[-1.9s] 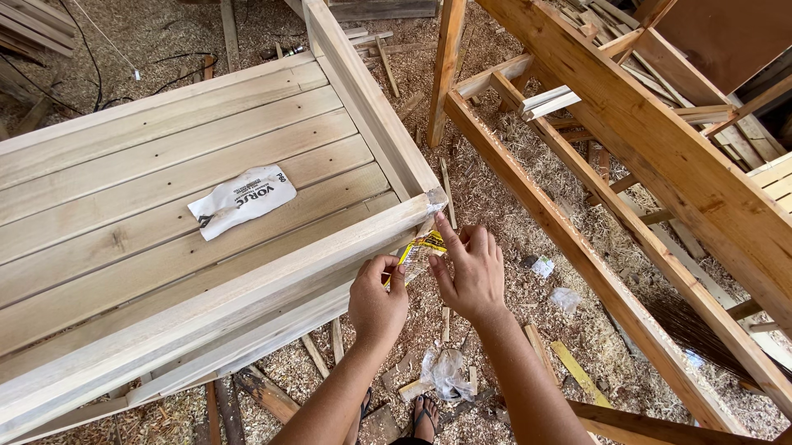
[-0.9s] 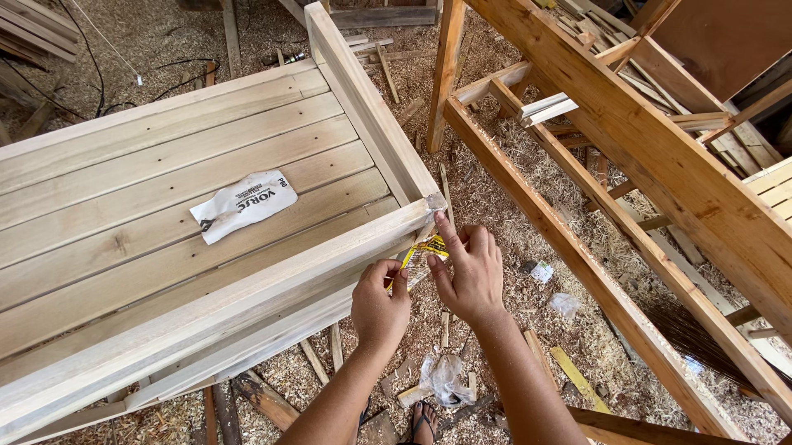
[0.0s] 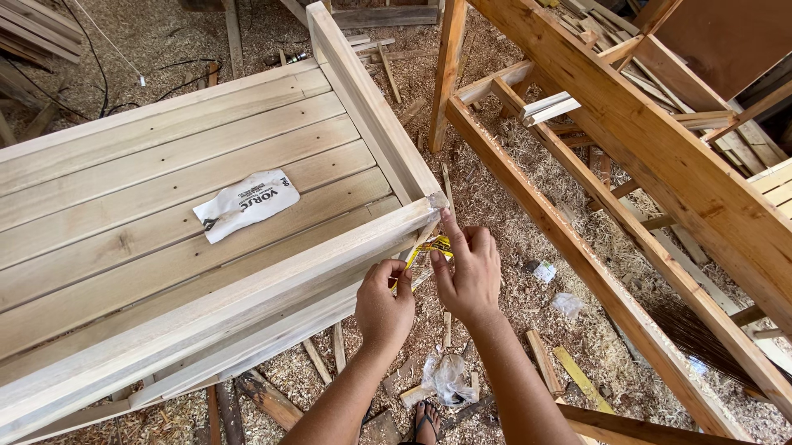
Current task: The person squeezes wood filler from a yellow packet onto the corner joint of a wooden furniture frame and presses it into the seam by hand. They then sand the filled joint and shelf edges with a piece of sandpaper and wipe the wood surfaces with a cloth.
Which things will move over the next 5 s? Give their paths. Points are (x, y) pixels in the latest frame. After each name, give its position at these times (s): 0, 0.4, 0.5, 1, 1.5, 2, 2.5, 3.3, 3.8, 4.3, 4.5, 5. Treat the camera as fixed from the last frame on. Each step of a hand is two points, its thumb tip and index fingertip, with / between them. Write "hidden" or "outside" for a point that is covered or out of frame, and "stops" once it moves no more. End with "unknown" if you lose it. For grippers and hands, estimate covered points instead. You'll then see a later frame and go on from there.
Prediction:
right hand: (435, 248)/(446, 208) (431, 252)/(443, 211) (429, 253)/(438, 213) (426, 256)/(439, 216) (424, 256)/(436, 218) (425, 258)/(437, 219) (422, 261)/(433, 221) (423, 264)/(434, 224) (424, 261)/(437, 222) (423, 266)/(432, 227) (425, 263)/(437, 224) (432, 254)/(448, 213)

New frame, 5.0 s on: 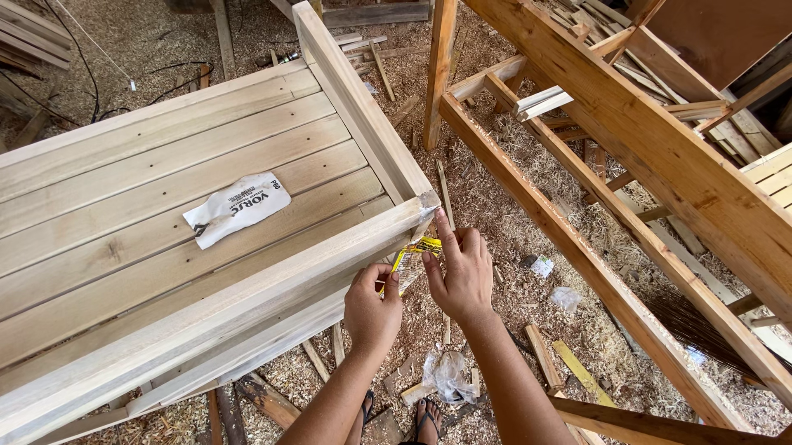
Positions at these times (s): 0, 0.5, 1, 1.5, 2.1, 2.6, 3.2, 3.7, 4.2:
yellow wood filler packet: (410, 256) (411, 257) (424, 267) (432, 262) (427, 257) (426, 255) (432, 260) (443, 241) (499, 222)
left hand: (395, 274)/(394, 274) (396, 275)/(394, 275) (411, 279)/(411, 280) (414, 277)/(414, 278) (409, 270)/(409, 271) (410, 268)/(408, 269) (415, 274)/(416, 275) (426, 252)/(422, 253) (477, 210)/(475, 215)
right hand: (428, 252)/(443, 211) (434, 244)/(446, 203) (458, 233)/(433, 198) (475, 234)/(442, 203) (472, 228)/(443, 208) (477, 221)/(455, 202) (488, 209)/(446, 197) (473, 169)/(488, 172) (574, 187)/(572, 213)

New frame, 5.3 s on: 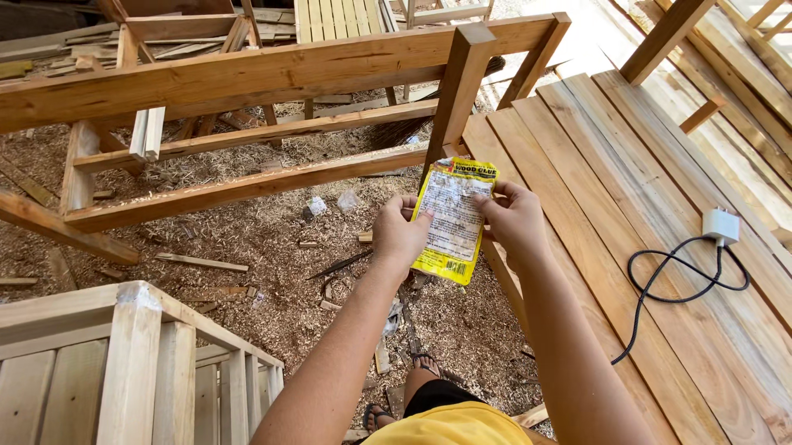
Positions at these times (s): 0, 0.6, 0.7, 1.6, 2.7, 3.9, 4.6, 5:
yellow wood filler packet: (453, 220) (550, 219) (550, 228) hidden hidden hidden hidden hidden
left hand: (430, 212)/(421, 207) (522, 218)/(518, 209) (525, 227)/(508, 203) (189, 279)/(159, 270) outside outside outside outside
right hand: (476, 196)/(478, 189) (563, 226)/(596, 191) (564, 231)/(608, 203) (201, 254)/(203, 258) outside unknown

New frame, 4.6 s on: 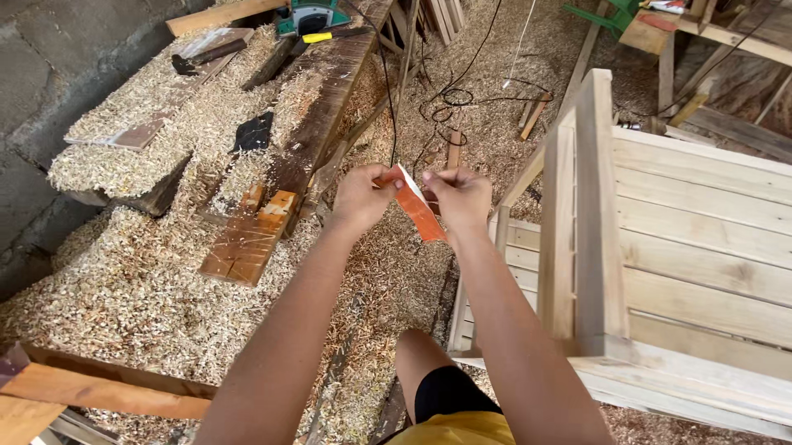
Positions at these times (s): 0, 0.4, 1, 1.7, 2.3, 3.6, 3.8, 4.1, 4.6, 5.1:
white-backed orange sandpaper: (418, 204) (425, 178) (501, 131) (618, 199) (735, 312) (515, 358) (599, 401) (518, 386) (565, 364) (460, 386)
pale slatted wooden shelf unit: (668, 260) (668, 260) (668, 260) (668, 260) (668, 260) (668, 260) (668, 260) (668, 260) (687, 334) outside
left hand: (398, 187)/(398, 185) (411, 160)/(411, 155) (495, 105)/(502, 104) (659, 187)/(677, 188) (752, 303)/outside (715, 374)/(725, 397) (740, 375)/(756, 407) (708, 354)/(735, 396) (653, 343)/(664, 387) outside
right hand: (427, 175)/(430, 179) (457, 143)/(445, 151) (529, 103)/(531, 108) (651, 174)/(668, 192) (769, 277)/outside (560, 349)/(545, 409) (674, 394)/outside (581, 387)/(559, 442) (631, 370)/(620, 423) (534, 409)/outside

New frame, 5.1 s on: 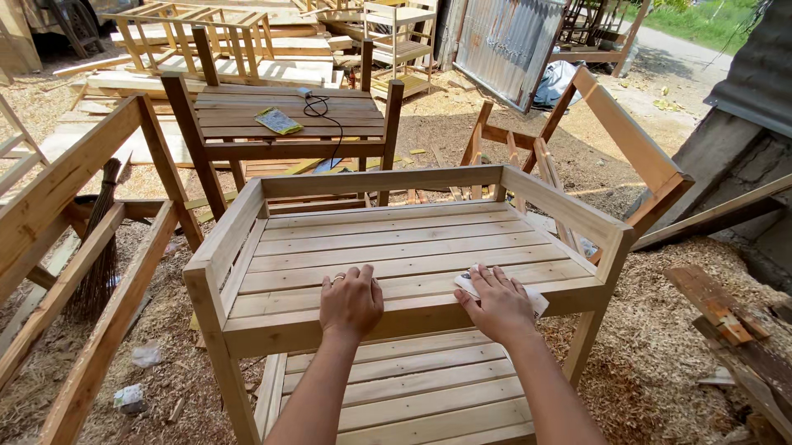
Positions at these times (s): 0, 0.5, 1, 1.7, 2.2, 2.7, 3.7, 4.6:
white-backed orange sandpaper: (501, 293) (409, 238) (405, 219) (404, 274) (406, 216) (393, 227) (322, 232) (332, 224)
pale slatted wooden shelf unit: (402, 266) (389, 216) (388, 206) (401, 213) stops
left hand: (374, 281)/(367, 278) (356, 223)/(351, 231) (357, 205)/(352, 214) (354, 296)/(345, 268) (314, 285)/(293, 259) (302, 266)/(261, 251) (289, 263)/(287, 250) (293, 267)/(279, 245)
right hand: (459, 293)/(473, 270) (372, 244)/(382, 226) (372, 218)/(380, 212) (404, 281)/(405, 274) (408, 225)/(413, 209) (370, 227)/(363, 211) (296, 252)/(287, 235) (302, 234)/(298, 218)

